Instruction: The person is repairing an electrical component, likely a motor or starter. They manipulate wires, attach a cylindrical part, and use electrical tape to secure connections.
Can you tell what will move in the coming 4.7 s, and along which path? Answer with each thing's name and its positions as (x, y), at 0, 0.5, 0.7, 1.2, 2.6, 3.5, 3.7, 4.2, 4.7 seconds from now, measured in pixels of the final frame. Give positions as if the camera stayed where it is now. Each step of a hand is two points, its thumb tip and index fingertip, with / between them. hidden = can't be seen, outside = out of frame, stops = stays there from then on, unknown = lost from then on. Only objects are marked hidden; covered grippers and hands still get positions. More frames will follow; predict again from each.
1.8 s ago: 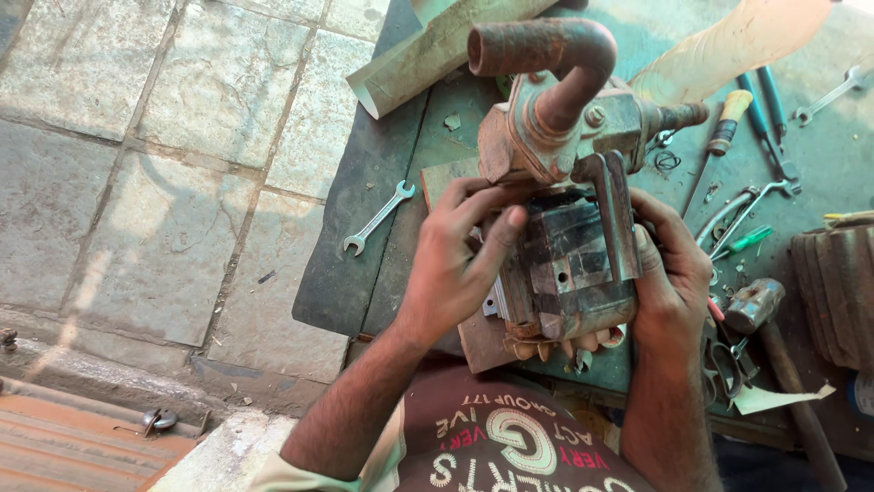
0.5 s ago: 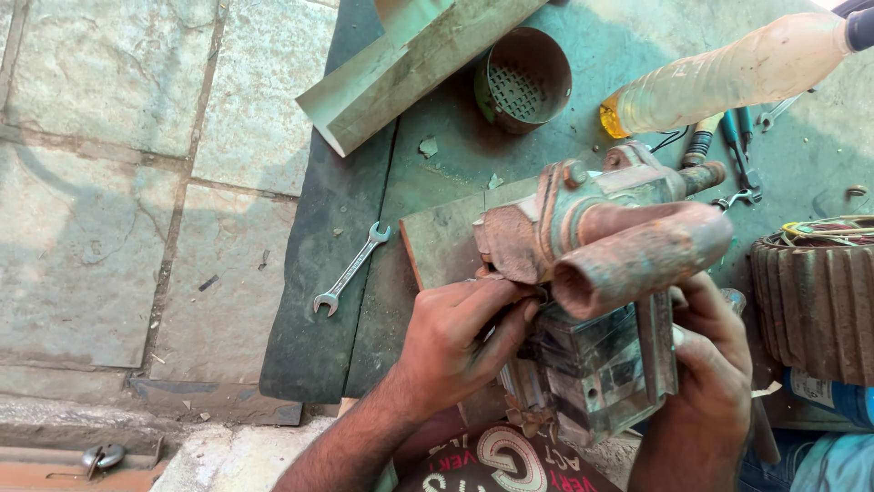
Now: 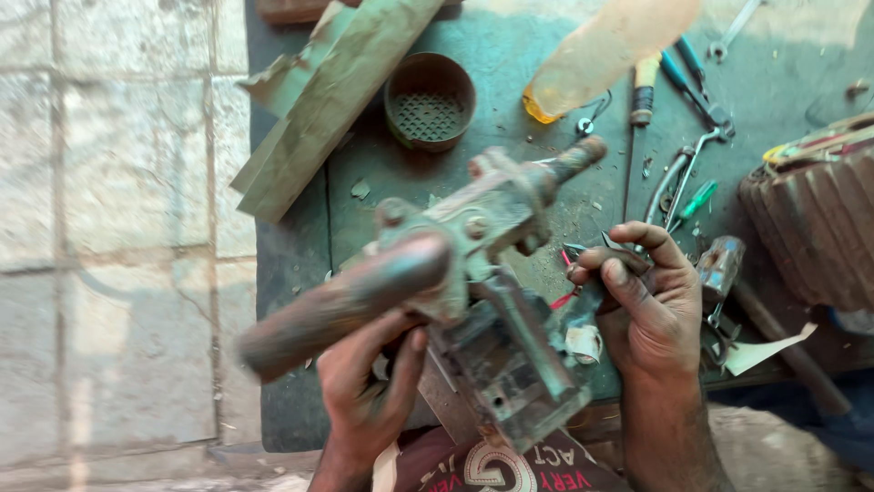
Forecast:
black electrical tape roll: (615, 264) (698, 287) (692, 284) (768, 323) (650, 489) outside outside outside outside
left hand: (418, 330)/(413, 313) (461, 365)/(451, 346) (590, 396)/(588, 351) (596, 402)/(571, 358) outside outside outside outside outside
right hand: (616, 269)/(621, 237) (673, 264)/(672, 255) (674, 251)/(678, 242) (737, 300)/(733, 289) outside/(648, 480) outside outside outside outside

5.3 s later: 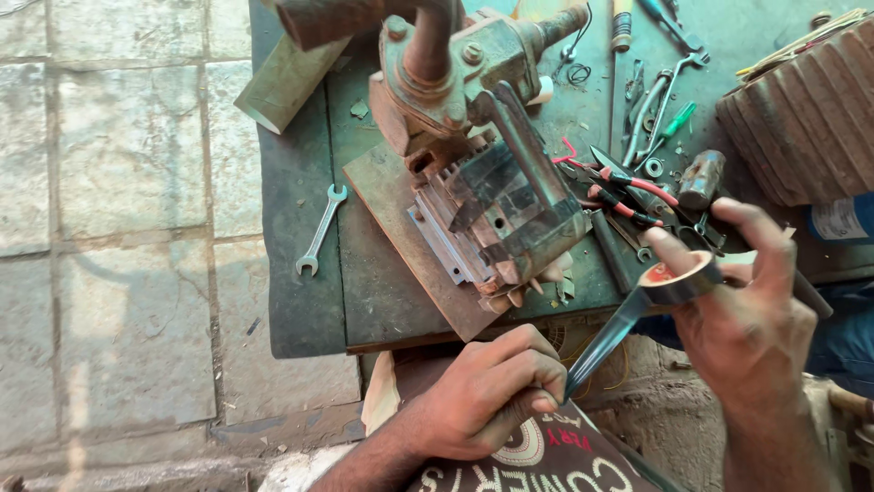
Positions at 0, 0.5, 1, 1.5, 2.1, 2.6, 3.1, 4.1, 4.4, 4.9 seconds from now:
black electrical tape roll: (679, 277) (677, 283) (602, 311) (591, 317) (570, 249) (567, 238) (423, 338) hidden hidden (497, 341)
left hand: (554, 401)/(545, 391) (502, 361)/(489, 355) (400, 230)/(391, 235) (427, 179)/(419, 169) (328, 164)/(337, 160) (353, 161)/(364, 159) (175, 299)/(168, 291) (189, 374)/(177, 340) (243, 349)/(241, 308) (329, 265)/(321, 245)
right hand: (646, 281)/(657, 235) (663, 282)/(680, 279) (587, 348)/(604, 316) (563, 349)/(580, 328) (555, 253)/(562, 256) (543, 246)/(560, 256) (465, 369)/(436, 327) (521, 185)/(548, 194) (485, 332)/(507, 289) (476, 340)/(499, 302)

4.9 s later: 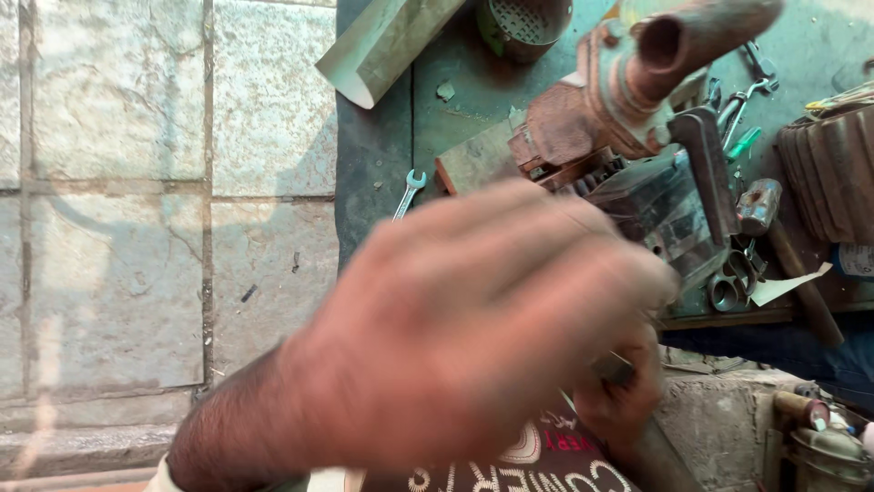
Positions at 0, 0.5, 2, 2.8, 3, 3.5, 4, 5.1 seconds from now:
rusty water pump motor: (628, 157) (628, 157) (604, 148) (603, 151) (611, 147) (603, 147) (627, 143) (627, 134)
black electrical tape roll: (615, 369) (621, 371) (619, 347) (621, 338) (627, 336) (620, 326) (629, 313) (660, 262)
left hand: (628, 326)/(611, 298) (517, 201)/(509, 190) (561, 178)/(553, 163) (566, 208)/(559, 180) (571, 195)/(568, 173) (594, 270)/(558, 163) (604, 295)/(566, 170) (574, 276)/(553, 161)
right hand: (586, 364)/(619, 328) (647, 382)/(638, 357) (639, 367)/(621, 354) (616, 375)/(624, 358) (621, 372)/(628, 355) (616, 362)/(621, 347) (623, 343)/(634, 332) (655, 298)/(663, 262)

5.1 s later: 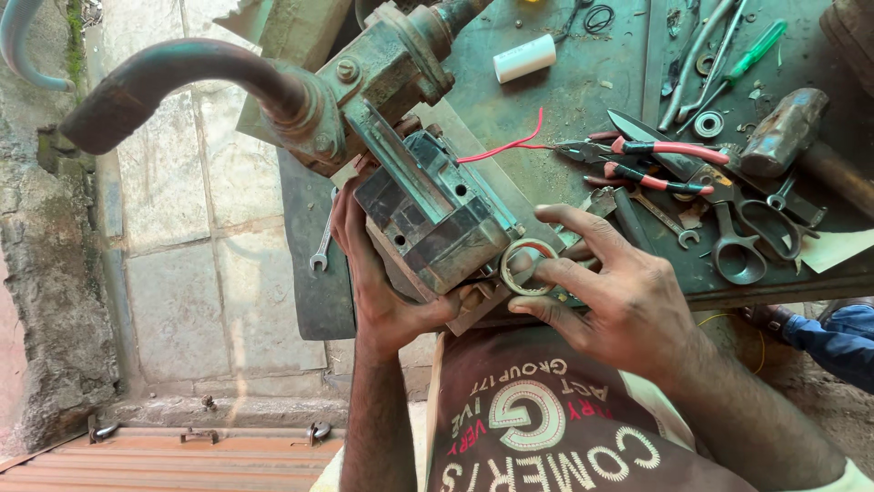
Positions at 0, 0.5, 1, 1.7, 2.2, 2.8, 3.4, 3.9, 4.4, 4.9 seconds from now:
rusty water pump motor: (385, 153) (382, 155) (383, 153) (381, 140) (366, 150) (364, 156) (370, 154) (384, 135) (382, 128) (381, 136)
black electrical tape roll: (529, 267) (552, 221) (542, 192) (521, 176) (486, 162) (508, 156) (489, 158) (491, 164) (486, 166) (479, 162)
left hand: (461, 285)/(359, 189) (466, 288)/(355, 186) (474, 288)/(350, 184) (483, 260)/(352, 176) (472, 273)/(337, 196) (472, 278)/(338, 204) (483, 265)/(327, 208) (507, 221)/(357, 230) (493, 212)/(346, 191) (486, 217)/(345, 202)
right hand: (521, 309)/(533, 266) (529, 254)/(561, 236) (522, 234)/(555, 207) (531, 218)/(539, 180) (506, 202)/(510, 168) (517, 195)/(529, 163) (493, 202)/(500, 146) (495, 200)/(498, 137) (520, 197)/(480, 158) (499, 191)/(499, 136)

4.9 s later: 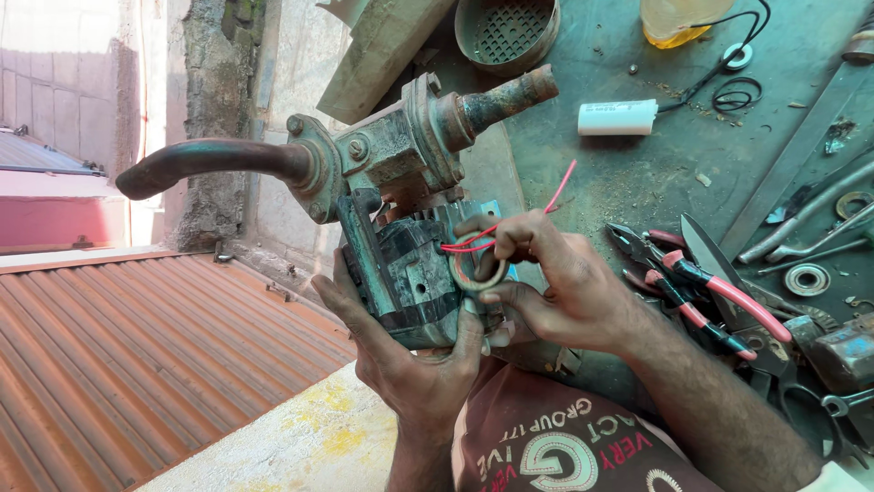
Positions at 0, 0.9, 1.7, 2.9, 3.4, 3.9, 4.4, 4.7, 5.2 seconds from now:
rusty water pump motor: (385, 213) (394, 219) (395, 206) (398, 215) (395, 212) (421, 211) stops
black electrical tape roll: (478, 264) (471, 247) (470, 228) (478, 201) (488, 154) (550, 207) (604, 253) stops
left hand: (468, 314)/(313, 282) (463, 299)/(301, 248) (460, 272)/(325, 173) (449, 264)/(343, 176) (446, 259)/(337, 176) (462, 260)/(350, 175) (470, 262)/(359, 158) (401, 255)/(343, 180) (399, 250)/(359, 182)
right hand: (492, 295)/(504, 250) (456, 279)/(482, 208) (471, 264)/(485, 208) (451, 218)/(480, 180) (466, 148)/(516, 126) (571, 199)/(589, 174) (457, 420)/(470, 291) (444, 420)/(461, 269) (488, 327)/(474, 209)

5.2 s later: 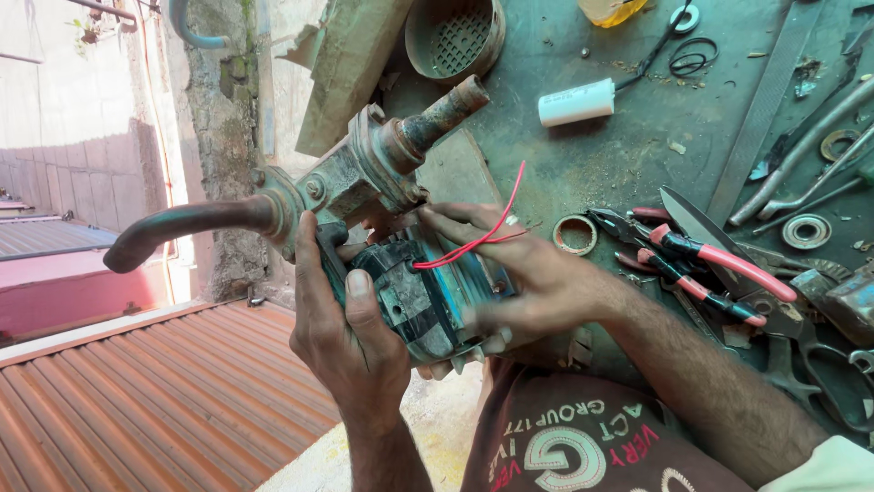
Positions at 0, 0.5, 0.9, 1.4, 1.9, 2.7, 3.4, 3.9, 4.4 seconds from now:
left hand: (345, 271)/(302, 215) (351, 265)/(305, 214) (353, 263)/(306, 217) (353, 264)/(305, 216) (355, 261)/(306, 212) (355, 272)/(305, 216) (344, 280)/(306, 211) (319, 308)/(298, 216) (310, 315)/(299, 225)
right hand: (459, 325)/(426, 216) (423, 266)/(431, 235) (424, 242)/(421, 225) (443, 277)/(424, 239) (427, 262)/(426, 250) (408, 229)/(410, 214) (489, 356)/(443, 289) (497, 358)/(438, 304) (522, 335)/(449, 282)

